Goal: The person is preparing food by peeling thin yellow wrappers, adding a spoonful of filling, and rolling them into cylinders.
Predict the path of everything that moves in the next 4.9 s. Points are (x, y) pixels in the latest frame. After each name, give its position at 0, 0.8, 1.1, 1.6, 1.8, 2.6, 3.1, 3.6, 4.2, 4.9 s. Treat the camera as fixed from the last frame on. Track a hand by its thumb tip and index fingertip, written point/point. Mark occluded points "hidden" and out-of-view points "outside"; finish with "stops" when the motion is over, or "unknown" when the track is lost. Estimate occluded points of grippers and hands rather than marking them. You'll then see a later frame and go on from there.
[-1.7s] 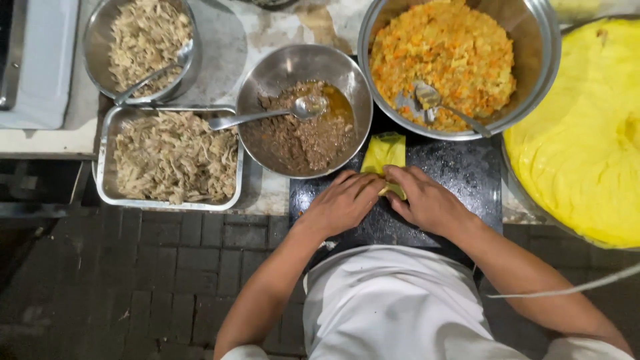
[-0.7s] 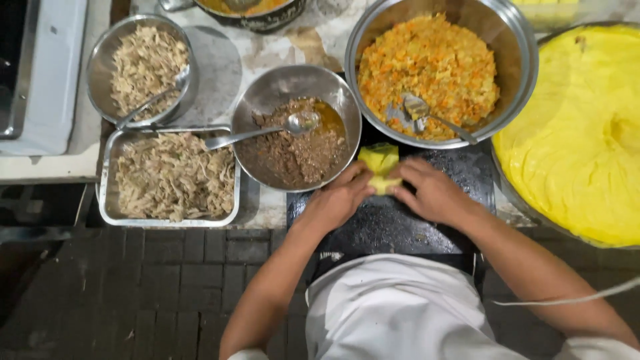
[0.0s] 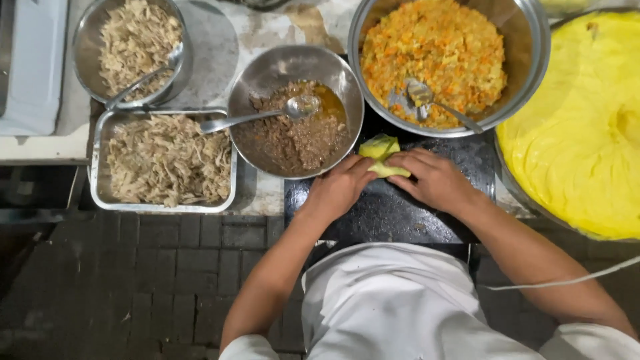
yellow wrapper roll: (383, 159) (380, 193) (383, 190) (386, 178) (386, 185) (394, 197) (438, 174) outside outside outside
left hand: (375, 174)/(373, 161) (378, 211)/(376, 196) (372, 197)/(369, 181) (380, 187)/(380, 171) (377, 190)/(379, 172) (386, 205)/(382, 180) (379, 199)/(377, 167) (379, 189)/(356, 161) (377, 184)/(353, 155) (370, 182)/(351, 160)
right hand: (389, 179)/(384, 163) (385, 221)/(383, 204) (393, 195)/(384, 181) (386, 197)/(376, 178) (389, 191)/(379, 176) (407, 228)/(390, 186) (449, 191)/(424, 159) outside outside outside

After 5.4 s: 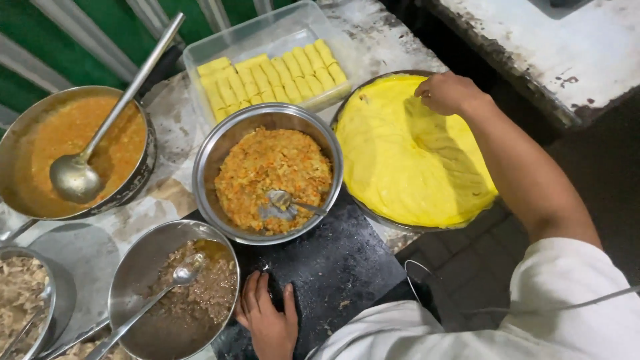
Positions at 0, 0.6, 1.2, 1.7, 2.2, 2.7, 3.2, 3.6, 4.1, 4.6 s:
thin yellow wrapper: hidden (412, 141) (418, 121) (414, 106) (384, 93) (347, 210) (318, 325) (286, 292) (299, 279) (299, 282)
left hand: (288, 288)/(267, 276) (290, 288)/(268, 277) (291, 288)/(271, 277) (290, 288)/(275, 277) (291, 287)/(276, 277) (290, 299)/(268, 253) (297, 350)/(302, 355) (275, 326)/(233, 316) (278, 271)/(272, 256) (272, 262)/(270, 253)
right hand: (426, 95)/(417, 96) (438, 99)/(452, 107) (402, 99)/(430, 95) (415, 74)/(420, 78) (388, 61)/(386, 61) (365, 184)/(348, 178) (337, 296)/(316, 301) (297, 283)/(274, 267) (315, 248)/(308, 236) (314, 242)/(308, 233)

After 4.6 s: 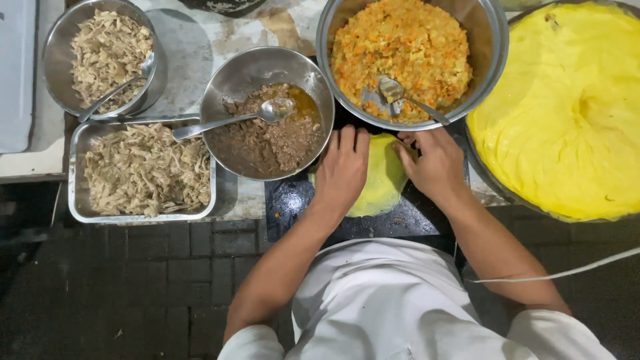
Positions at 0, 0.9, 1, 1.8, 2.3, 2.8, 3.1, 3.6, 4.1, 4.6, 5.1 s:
metal spoon: (409, 99) (405, 94) (402, 84) (386, 95) (417, 116) (393, 172) (396, 193) (407, 165) (391, 182) (398, 178) (428, 101)
spoonful of orange vegetable filling: hidden hidden hidden hidden (401, 111) (371, 170) (377, 187) (376, 193) (370, 192) (366, 190) (365, 190)
left hand: (358, 141)/(360, 132) (336, 202)/(327, 181) (336, 206)/(326, 183) (333, 202)/(327, 186) (333, 203)/(327, 188) (351, 200)/(350, 180) (375, 197)/(379, 185) (373, 196)/(377, 185) (358, 191)/(364, 187) (356, 185)/(355, 181) (344, 192)/(345, 189)
right hand: (402, 147)/(403, 134) (416, 94)/(408, 98) (419, 80)/(408, 78) (417, 95)/(385, 88) (437, 117)/(421, 114) (428, 184)/(408, 170) (419, 203)/(406, 194) (436, 185)/(428, 175) (423, 193)/(410, 193) (428, 192)/(417, 187) (447, 130)/(445, 117)

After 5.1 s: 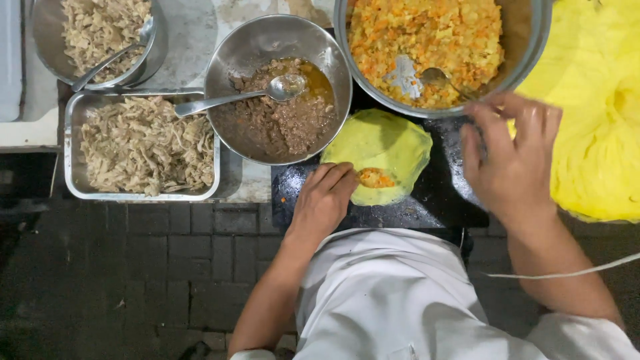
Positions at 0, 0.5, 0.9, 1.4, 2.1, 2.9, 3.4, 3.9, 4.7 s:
pinch of brown minced meat: hidden hidden hidden hidden hidden hidden hidden (304, 149) (360, 170)
left hand: (353, 181)/(355, 177) (375, 183)/(373, 170) (366, 183)/(368, 167) (373, 192)/(370, 169) (335, 171)/(324, 154) (337, 169)/(327, 153) (330, 165)/(323, 155) (329, 164)/(323, 151) (356, 176)/(355, 160)
right hand: (471, 120)/(471, 106) (380, 189)/(373, 167) (389, 188)/(384, 176) (353, 140)/(342, 131) (298, 145)/(310, 148) (319, 147)/(313, 153) (329, 148)/(323, 162) (316, 148)/(311, 158) (363, 172)/(356, 161)

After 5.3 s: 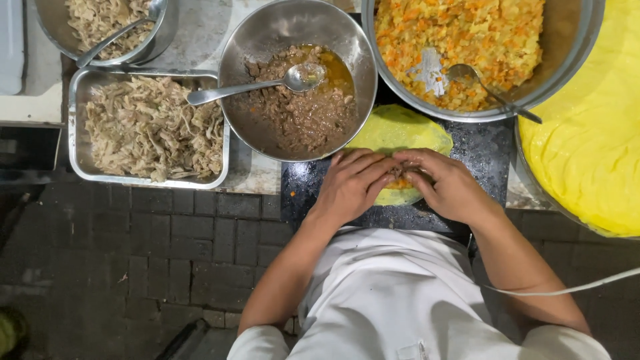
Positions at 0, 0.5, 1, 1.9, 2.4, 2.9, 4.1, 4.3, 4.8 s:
pinch of brown minced meat: (399, 170) (399, 170) (391, 172) (390, 173) (385, 176) (385, 176) hidden hidden hidden
left hand: (392, 174)/(396, 165) (384, 172)/(388, 163) (367, 180)/(378, 173) (369, 173)/(382, 166) (357, 172)/(363, 158) (377, 210)/(376, 203) (382, 178)/(383, 168) (377, 168)/(381, 161) (373, 164)/(374, 153)
right hand: (410, 174)/(395, 154) (416, 175)/(414, 149) (410, 180)/(401, 157) (415, 175)/(410, 151) (427, 136)/(411, 107) (403, 150)/(401, 140) (395, 166)/(396, 157) (407, 168)/(409, 143) (397, 175)/(383, 154)

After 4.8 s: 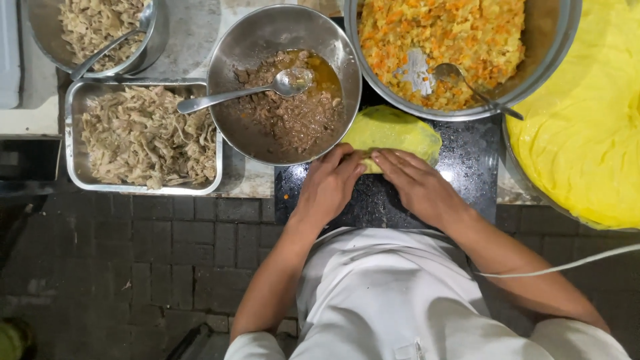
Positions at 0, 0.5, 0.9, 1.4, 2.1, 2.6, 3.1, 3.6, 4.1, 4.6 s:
thin yellow wrapper: (389, 141) (384, 144) (378, 138) (378, 138) (377, 130) (378, 134) (379, 128) (377, 123) (380, 167) (390, 168)
left hand: (364, 166)/(365, 155) (333, 176)/(334, 170) (369, 173)/(374, 164) (373, 176)/(377, 171) (365, 153)/(377, 124) (365, 164)/(361, 144) (372, 147)/(372, 134) (379, 148)/(371, 121) (378, 184)/(378, 167) (383, 178)/(383, 157)
right hand: (388, 175)/(373, 156) (422, 175)/(424, 172) (387, 178)/(382, 169) (385, 182)/(372, 157) (378, 151)/(378, 144) (391, 164)/(396, 134) (396, 140)/(399, 129) (393, 143)/(389, 130) (393, 182)/(387, 169) (382, 175)/(382, 155)

